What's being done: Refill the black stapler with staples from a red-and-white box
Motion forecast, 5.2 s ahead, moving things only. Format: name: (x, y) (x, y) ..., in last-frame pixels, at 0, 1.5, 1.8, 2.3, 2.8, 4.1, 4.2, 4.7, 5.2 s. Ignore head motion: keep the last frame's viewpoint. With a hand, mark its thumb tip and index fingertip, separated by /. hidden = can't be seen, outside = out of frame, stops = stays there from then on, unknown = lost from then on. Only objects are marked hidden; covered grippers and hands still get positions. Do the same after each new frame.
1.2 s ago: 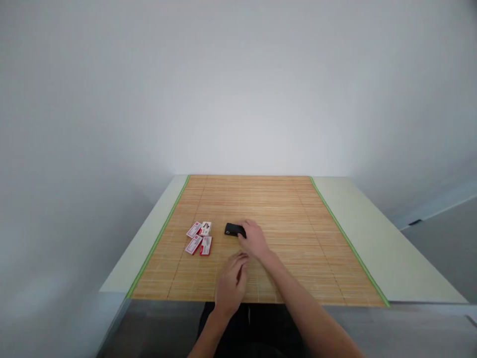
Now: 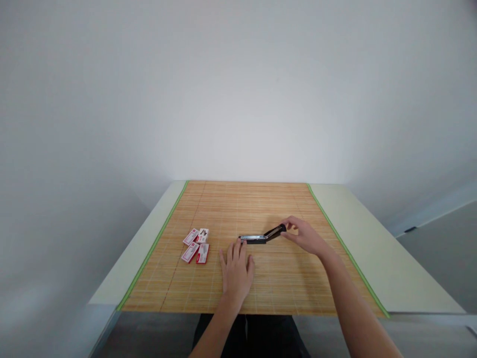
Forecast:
black stapler: (262, 238) (265, 239) (265, 239) (265, 239) (265, 239) (265, 239) (265, 239) (265, 239) (271, 253)
red-and-white staple box: (202, 253) (259, 273) (260, 273) (263, 272) (251, 272) (264, 271) (263, 271) (259, 272) (259, 272)
strip of silver staples: hidden hidden hidden hidden hidden hidden hidden (264, 271) (257, 253)
left hand: (250, 258)/(249, 242) (251, 281)/(255, 268) (252, 281)/(250, 269) (248, 281)/(246, 269) (248, 280)/(247, 268) (253, 280)/(252, 267) (256, 279)/(256, 266) (245, 250)/(240, 235) (251, 261)/(250, 252)
right hand: (283, 234)/(281, 228) (270, 282)/(271, 281) (271, 281)/(266, 269) (278, 280)/(273, 267) (256, 272)/(258, 271) (277, 277)/(272, 270) (273, 278)/(269, 271) (267, 274)/(263, 268) (262, 256)/(260, 256)

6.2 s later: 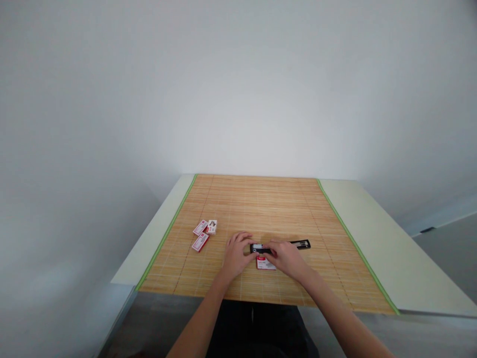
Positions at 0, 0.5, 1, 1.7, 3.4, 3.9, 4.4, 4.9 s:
black stapler: (279, 246) (279, 246) (259, 244) (279, 249) (274, 251) stops
red-and-white staple box: (265, 264) (265, 264) (265, 264) (250, 255) (266, 259) (266, 259) hidden hidden
red-and-white staple box: (200, 242) (200, 242) (200, 242) (200, 242) hidden (261, 258) (265, 258) (266, 258)
right hand: (266, 254)/(262, 251) (305, 248)/(301, 235) (258, 251)/(254, 244) (280, 242)/(279, 230) (287, 249)/(284, 238) (282, 249)/(280, 239) stops

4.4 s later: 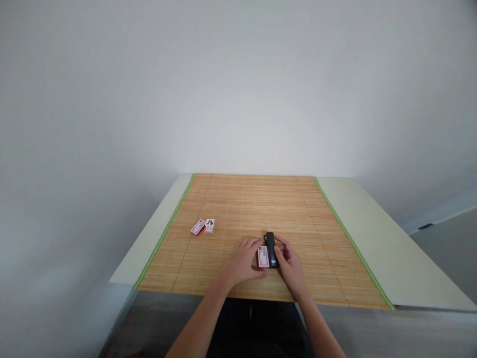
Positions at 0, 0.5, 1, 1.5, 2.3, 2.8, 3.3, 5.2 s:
black stapler: (271, 250) (271, 250) (272, 250) (271, 250) (272, 250) (270, 249) (270, 251) (322, 240)
red-and-white staple box: (198, 227) (200, 229) (250, 251) (263, 256) (262, 256) (262, 256) (262, 256) (315, 245)
small white printed box: (209, 226) (209, 226) (209, 226) (209, 226) (211, 226) (254, 238) (257, 236) (308, 229)
left hand: (264, 271)/(266, 244) (196, 239)/(206, 222) (249, 263)/(253, 240) (266, 270)/(269, 245) (210, 220)/(209, 218) (254, 233)/(253, 234) (257, 230)/(255, 231) (321, 253)/(321, 234)
right hand: (278, 248)/(277, 238) (281, 248)/(277, 238) (278, 248)/(276, 238) (277, 249)/(275, 239) (280, 249)/(278, 239) (278, 250)/(275, 240) (266, 271)/(274, 247) (321, 257)/(321, 240)

